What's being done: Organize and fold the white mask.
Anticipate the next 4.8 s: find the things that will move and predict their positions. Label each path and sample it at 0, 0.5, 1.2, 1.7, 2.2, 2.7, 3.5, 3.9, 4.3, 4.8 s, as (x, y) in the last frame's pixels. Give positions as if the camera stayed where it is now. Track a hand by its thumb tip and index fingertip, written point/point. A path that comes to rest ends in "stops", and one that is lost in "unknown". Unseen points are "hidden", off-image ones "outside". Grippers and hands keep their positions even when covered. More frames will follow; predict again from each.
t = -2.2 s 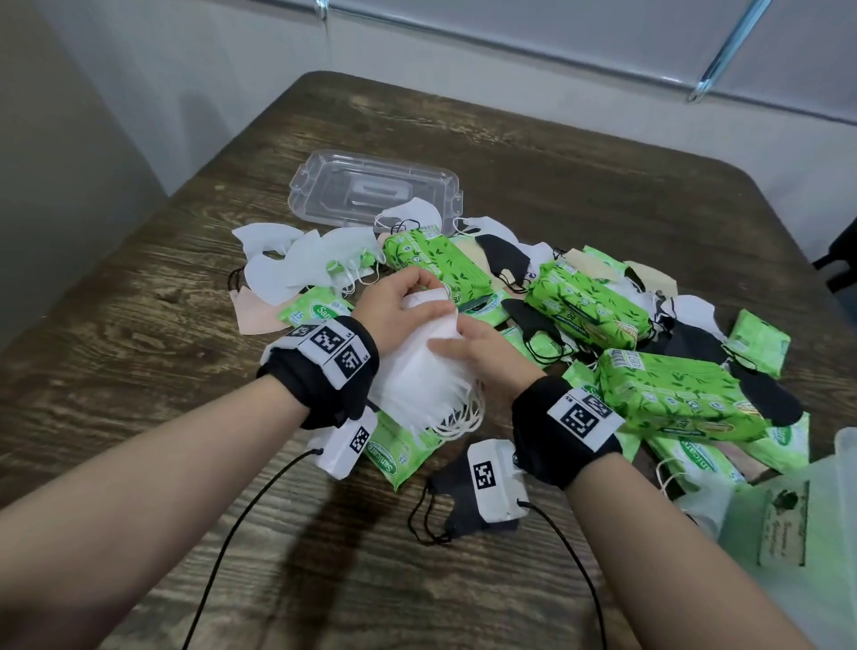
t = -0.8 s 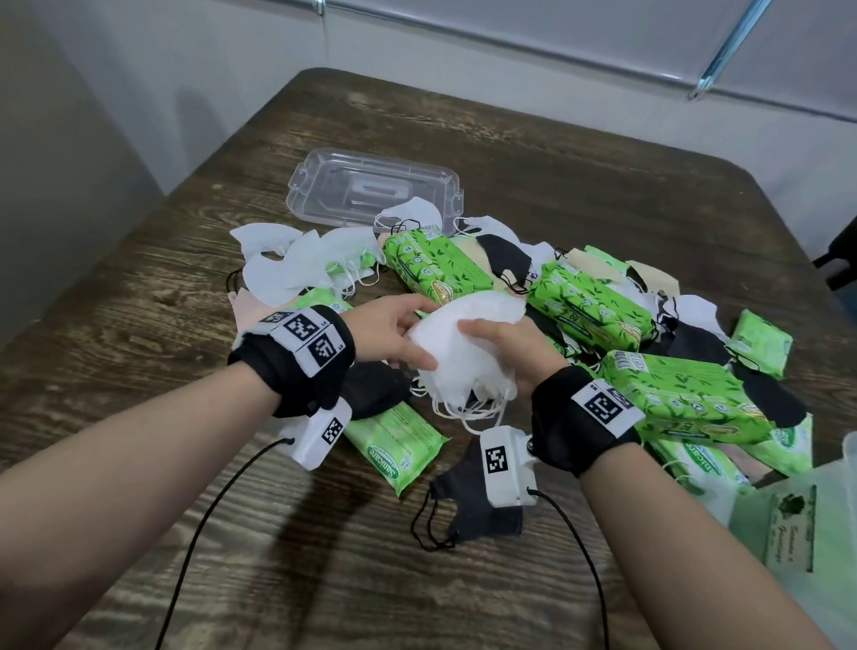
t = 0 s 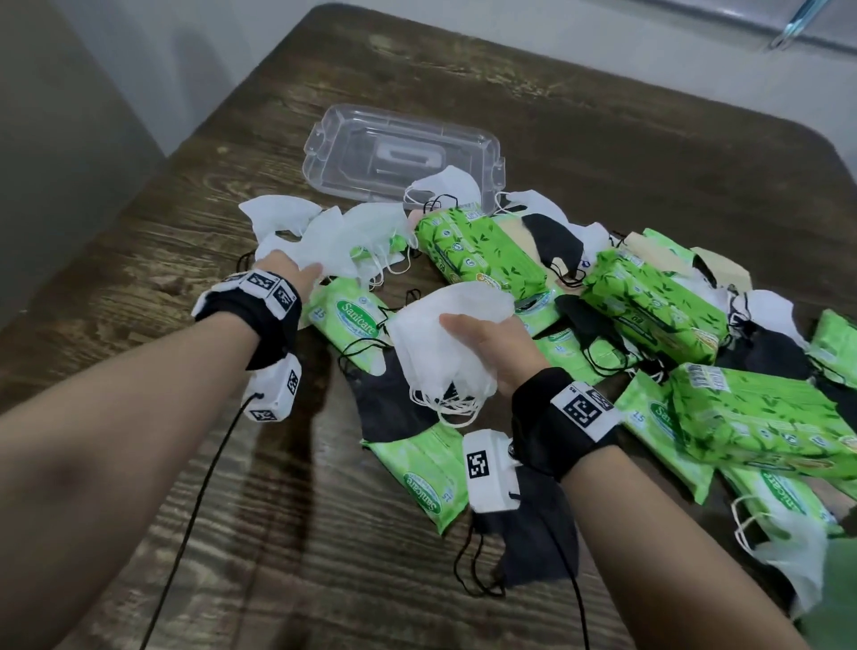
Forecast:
stack of white masks: (442, 342) (427, 331) (458, 355) (466, 359) (476, 329) (474, 332) (432, 313) (424, 314) (426, 318) (455, 346)
white face mask: (323, 241) (328, 242) (468, 267) (473, 324) hidden hidden hidden hidden hidden hidden
white face mask: (277, 249) (277, 249) (277, 249) (277, 249) (277, 249) (277, 249) (277, 249) (295, 265) (325, 233) (447, 312)
left hand: (320, 264)/(292, 278) (331, 273)/(294, 251) (453, 279)/(468, 272) (477, 298)/(456, 300) (435, 394)/(448, 273) (418, 341)/(441, 293) (346, 251)/(334, 258) (301, 283)/(250, 265) (327, 243)/(323, 249) (456, 276)/(435, 287)
right hand: (443, 322)/(446, 311) (427, 310)/(430, 300) (455, 320)/(455, 307) (480, 275)/(459, 291) (486, 316)/(477, 310) (460, 324)/(461, 301) (445, 313)/(444, 303) (439, 311)/(435, 305) (447, 308)/(444, 300) (464, 326)/(452, 307)

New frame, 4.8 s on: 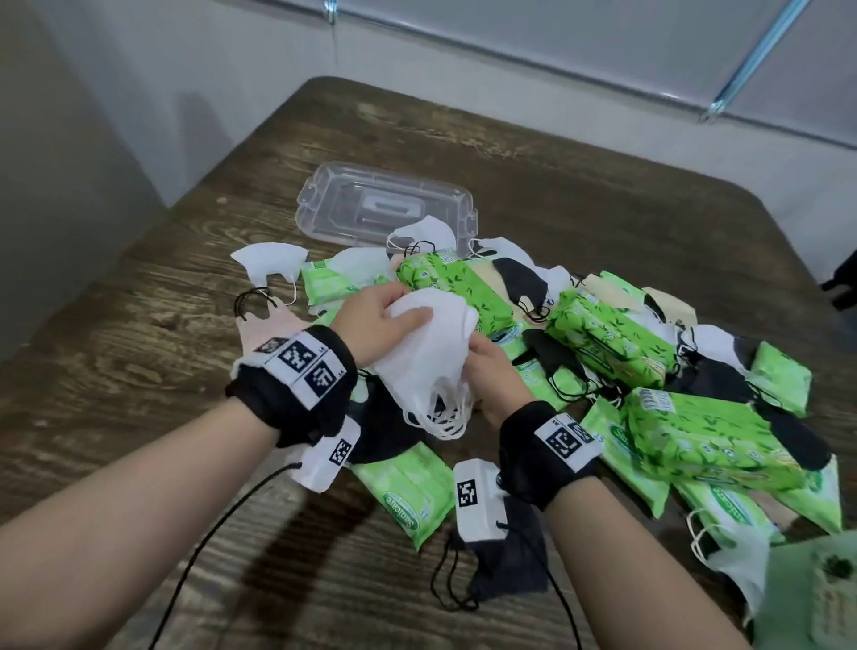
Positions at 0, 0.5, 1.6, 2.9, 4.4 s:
stack of white masks: (431, 373) (421, 350) (408, 333) (435, 328) (519, 373)
white face mask: (423, 342) (416, 326) hidden hidden hidden
white face mask: (362, 264) (362, 264) (362, 264) (389, 274) (473, 345)
left hand: (431, 310)/(413, 320) (421, 299)/(393, 273) (418, 331)/(405, 316) (384, 264)/(374, 267) (486, 310)/(487, 304)
right hand: (439, 354)/(428, 338) (443, 360)/(449, 363) (456, 356)/(458, 326) (452, 331)/(447, 327) (532, 369)/(524, 364)

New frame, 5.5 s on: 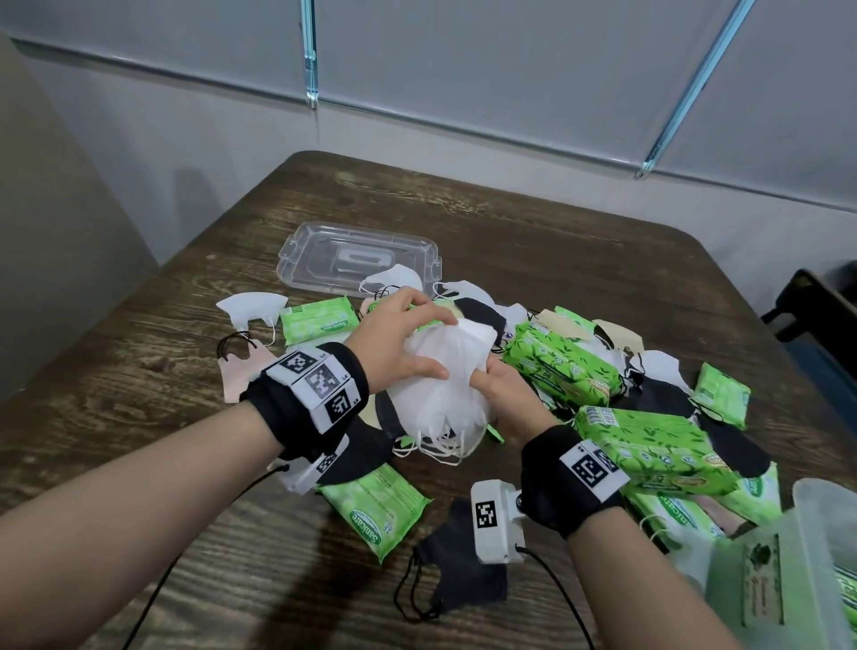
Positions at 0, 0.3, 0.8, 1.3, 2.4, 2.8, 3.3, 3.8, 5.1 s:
stack of white masks: (442, 393) (433, 380) (423, 390) (402, 364) (366, 359) (359, 361) (374, 364) (410, 388) (484, 409)
white face mask: (252, 308) (252, 308) (252, 308) (252, 308) (252, 308) (256, 307) (319, 297) (384, 326) (424, 372)
left hand: (449, 373)/(452, 323) (446, 325)/(429, 329) (431, 343)/(424, 320) (389, 374)/(384, 354) (276, 336)/(262, 318) (271, 329)/(260, 325) (306, 288)/(297, 282) (361, 330)/(354, 325) (439, 340)/(432, 333)
right hand: (446, 368)/(438, 354) (441, 378)/(430, 362) (430, 399)/(423, 389) (438, 409)/(438, 402) (371, 359)/(373, 349) (365, 362)/(368, 350) (380, 355)/(383, 348) (447, 337)/(420, 345) (491, 365)/(477, 362)

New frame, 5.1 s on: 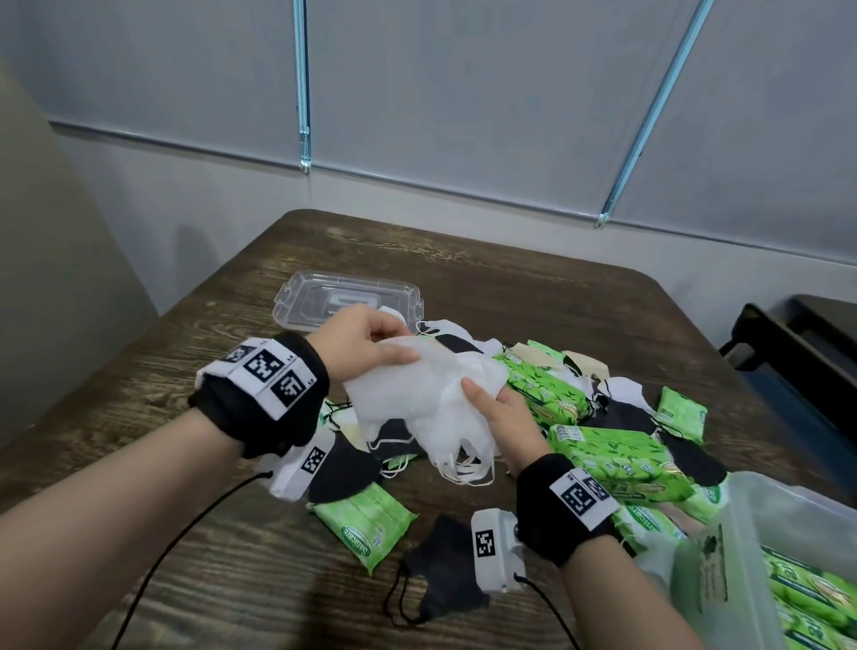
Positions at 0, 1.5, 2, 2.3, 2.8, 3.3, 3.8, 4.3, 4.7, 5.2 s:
stack of white masks: (458, 418) (406, 382) (412, 416) (410, 410) (420, 406) (437, 409) (444, 418) (446, 405) (450, 405) (474, 398)
white face mask: (404, 381) (399, 362) (409, 396) (407, 390) (418, 382) (433, 371) (430, 366) (420, 352) (412, 337) (430, 359)
left hand: (417, 356)/(411, 352) (395, 375)/(396, 357) (413, 401)/(410, 393) (404, 388)/(404, 356) (410, 355)/(412, 356) (411, 342)/(422, 336) (416, 337)/(418, 342) (410, 323)/(412, 327) (408, 315)/(403, 314) (421, 343)/(421, 343)
right hand: (462, 379)/(451, 378) (439, 418)/(437, 400) (424, 398)/(421, 392) (435, 377)/(419, 388) (465, 362)/(429, 368) (494, 346)/(432, 359) (467, 357)/(432, 359) (451, 376)/(436, 358) (444, 395)/(440, 370) (454, 376)/(457, 356)

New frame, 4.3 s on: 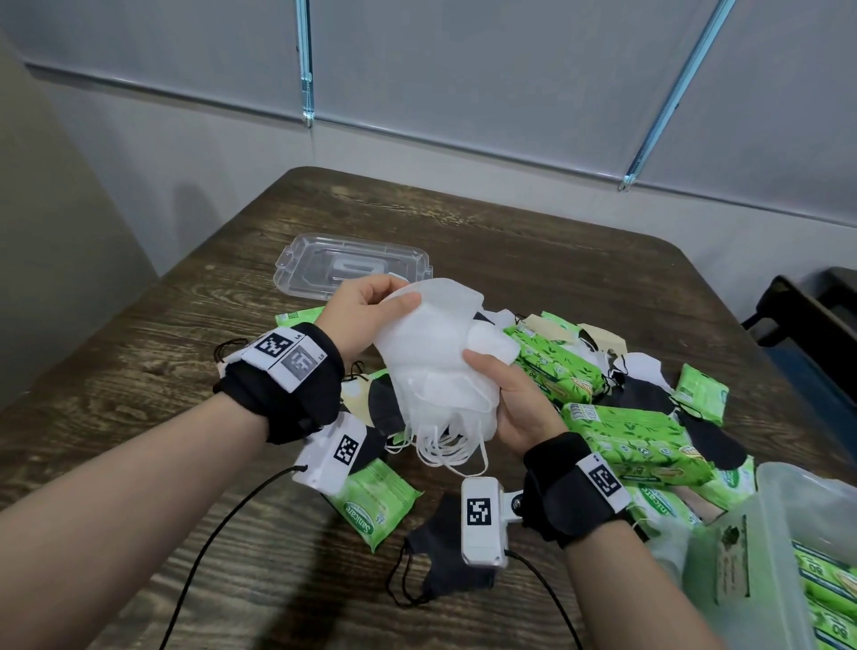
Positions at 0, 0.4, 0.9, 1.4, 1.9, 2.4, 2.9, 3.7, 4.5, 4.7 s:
stack of white masks: (455, 386) (460, 386) (486, 378) (465, 391) (458, 389) (446, 401) (475, 416) (497, 409) (471, 413) (461, 409)
white face mask: (428, 330) (419, 313) (439, 339) (431, 324) (411, 313) (427, 309) (429, 307) (500, 387) hidden hidden
left hand: (417, 294)/(420, 299) (416, 287)/(410, 285) (429, 318)/(429, 319) (414, 304)/(411, 303) (400, 285)/(399, 286) (411, 289)/(412, 290) (415, 275)/(418, 272) (504, 346)/(495, 340) (493, 362)/(465, 367) (488, 375)/(459, 364)
right hand: (462, 354)/(445, 334) (453, 374)/(449, 347) (465, 355)/(469, 332) (463, 351)/(454, 338) (469, 358)/(459, 326) (443, 361)/(451, 326) (483, 373)/(486, 368) (548, 331)/(504, 370) (506, 352)/(484, 356) (490, 348)/(466, 350)

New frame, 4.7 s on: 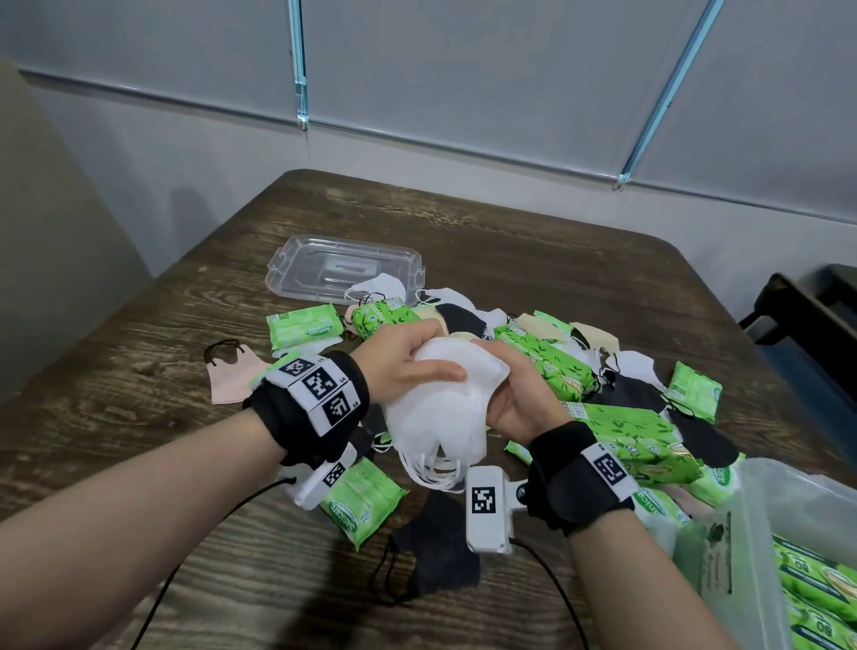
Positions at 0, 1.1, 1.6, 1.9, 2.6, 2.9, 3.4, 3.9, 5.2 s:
stack of white masks: (439, 406) (446, 388) (455, 393) (435, 390) (390, 386) (382, 380) (385, 377) (396, 382) (456, 421)
white face mask: (313, 347) (313, 347) (313, 347) (313, 347) (313, 347) (313, 347) (323, 342) (324, 326) (459, 394)
left hand: (466, 372)/(435, 360) (434, 415)/(433, 324) (448, 435)/(457, 356) (429, 367)/(425, 359) (393, 342)/(388, 351) (315, 347)/(311, 349) (312, 353)/(302, 351) (322, 321)/(313, 323) (463, 361)/(449, 367)
right hand: (469, 344)/(447, 347) (452, 371)/(434, 368) (446, 391)/(443, 368) (440, 406)/(436, 387) (402, 372)/(404, 364) (393, 372)/(394, 365) (398, 367)/(396, 361) (411, 370)/(407, 363) (470, 405)/(459, 382)

